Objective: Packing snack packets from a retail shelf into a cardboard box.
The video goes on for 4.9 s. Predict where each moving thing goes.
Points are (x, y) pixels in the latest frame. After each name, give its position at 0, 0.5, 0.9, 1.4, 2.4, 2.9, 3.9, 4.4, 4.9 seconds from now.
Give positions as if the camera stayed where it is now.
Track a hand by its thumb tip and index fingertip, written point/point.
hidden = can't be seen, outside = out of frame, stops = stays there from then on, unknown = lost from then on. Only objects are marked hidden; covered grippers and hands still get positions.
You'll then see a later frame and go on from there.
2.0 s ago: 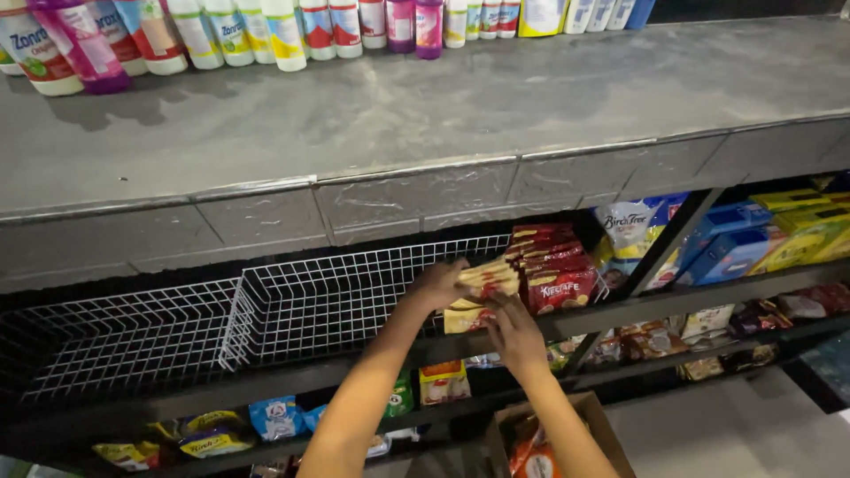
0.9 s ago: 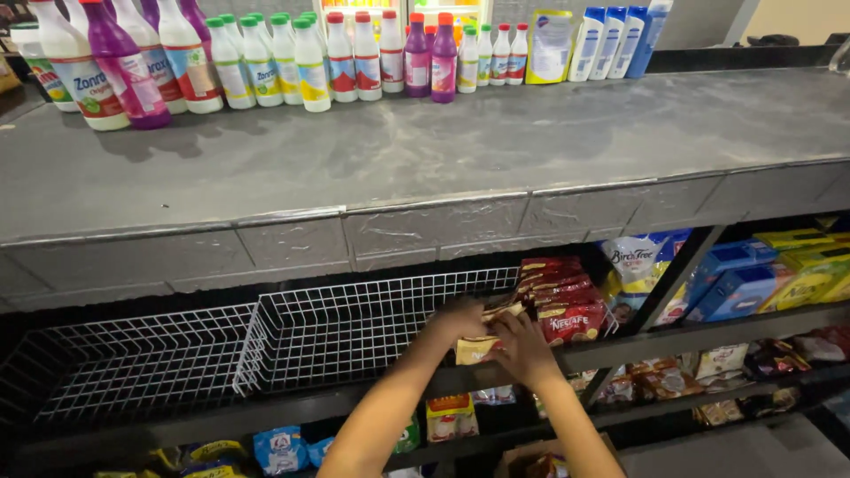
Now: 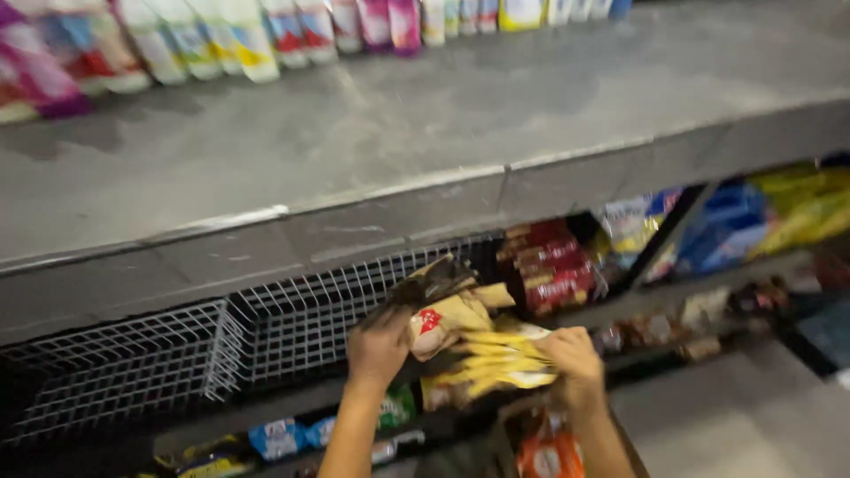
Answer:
bunch of yellow sachets: (478, 339) (606, 463) outside (571, 458) (601, 460) stops
bunch of red Nescafe sachets: (549, 270) (549, 270) (549, 270) (549, 270) (547, 256) (534, 259) (524, 246) (526, 261) (526, 266)
left hand: (406, 326)/(410, 308) (548, 418)/(564, 409) (543, 457)/(544, 458) (522, 455)/(539, 433) (530, 321)/(525, 299) (510, 330)/(499, 298) (505, 237)/(498, 202) (504, 251)/(517, 240) (485, 286)/(494, 268)
right hand: (537, 364)/(537, 345) outside outside outside (550, 308)/(544, 260) (526, 288)/(518, 225) (534, 271)/(521, 250) (544, 276)/(527, 265) (550, 284)/(540, 270)

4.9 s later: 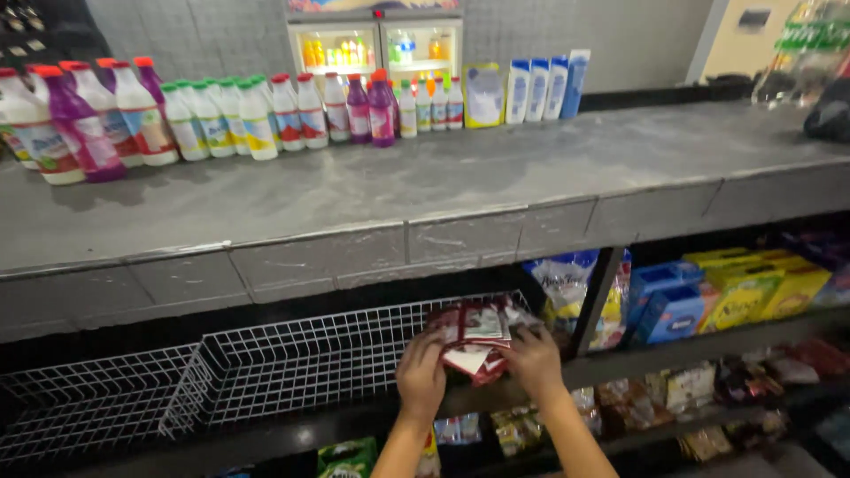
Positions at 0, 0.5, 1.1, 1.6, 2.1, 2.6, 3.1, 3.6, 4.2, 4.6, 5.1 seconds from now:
bunch of red Nescafe sachets: (478, 339) (571, 473) outside outside outside outside outside hidden hidden hidden hidden
left hand: (436, 355)/(444, 338) (514, 445)/(515, 429) outside outside outside outside outside outside outside outside outside
right hand: (510, 361)/(499, 345) outside outside outside outside outside outside outside outside outside outside

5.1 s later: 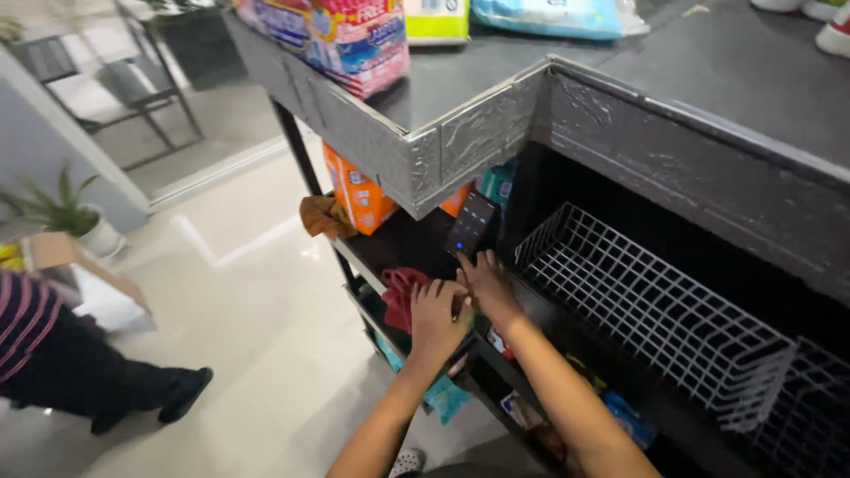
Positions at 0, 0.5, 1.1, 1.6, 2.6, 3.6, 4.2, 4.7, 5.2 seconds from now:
short white wire basket: (644, 312) (644, 312) (644, 312) (644, 312) (644, 312) (666, 307) (628, 307) (664, 408) outside
left hand: (467, 301)/(462, 291) (462, 299)/(457, 294) (468, 304)/(462, 297) (523, 300)/(515, 288) (543, 306)/(538, 289) (529, 287)/(523, 262) (556, 374)/(568, 343) (556, 461)/(588, 416) outside
right hand: (459, 272)/(459, 253) (453, 264)/(455, 239) (457, 265)/(459, 244) (521, 284)/(531, 272) (555, 279)/(553, 268) (577, 251)/(568, 246) (666, 335)/(627, 349) outside outside

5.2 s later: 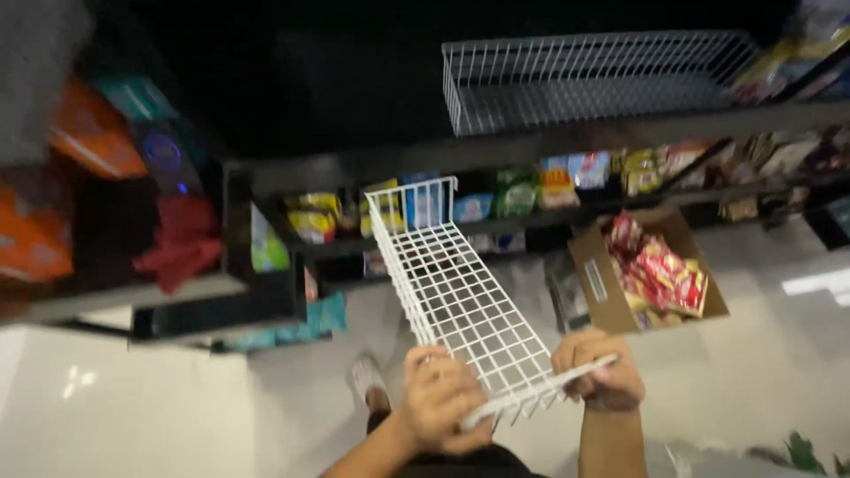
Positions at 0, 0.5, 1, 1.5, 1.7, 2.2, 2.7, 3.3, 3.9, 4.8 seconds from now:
short white wire basket: (465, 305) (488, 386) (563, 311) (690, 327) (726, 314) (658, 325) (668, 323) (693, 320) (693, 320) hidden
long white wire basket: (598, 82) (598, 82) (598, 82) (598, 82) (598, 82) (598, 82) (598, 82) (598, 82) (598, 82) (664, 107)
left hand: (490, 415)/(477, 389) (470, 363)/(463, 356) (509, 327)/(506, 316) (605, 323)/(609, 312) (650, 300)/(662, 282) (582, 326)/(593, 312) (593, 315)/(599, 298) (581, 251)/(586, 238) (470, 218)/(468, 206) (470, 194)/(455, 180)
right hand: (601, 375)/(590, 392) (535, 351)/(532, 359) (542, 363)/(555, 367) (658, 365)/(658, 371) (682, 348)/(680, 354) (611, 373)/(609, 368) (625, 359)/(628, 358) (577, 248)/(576, 239) (460, 174)/(466, 164) (516, 139)/(505, 161)

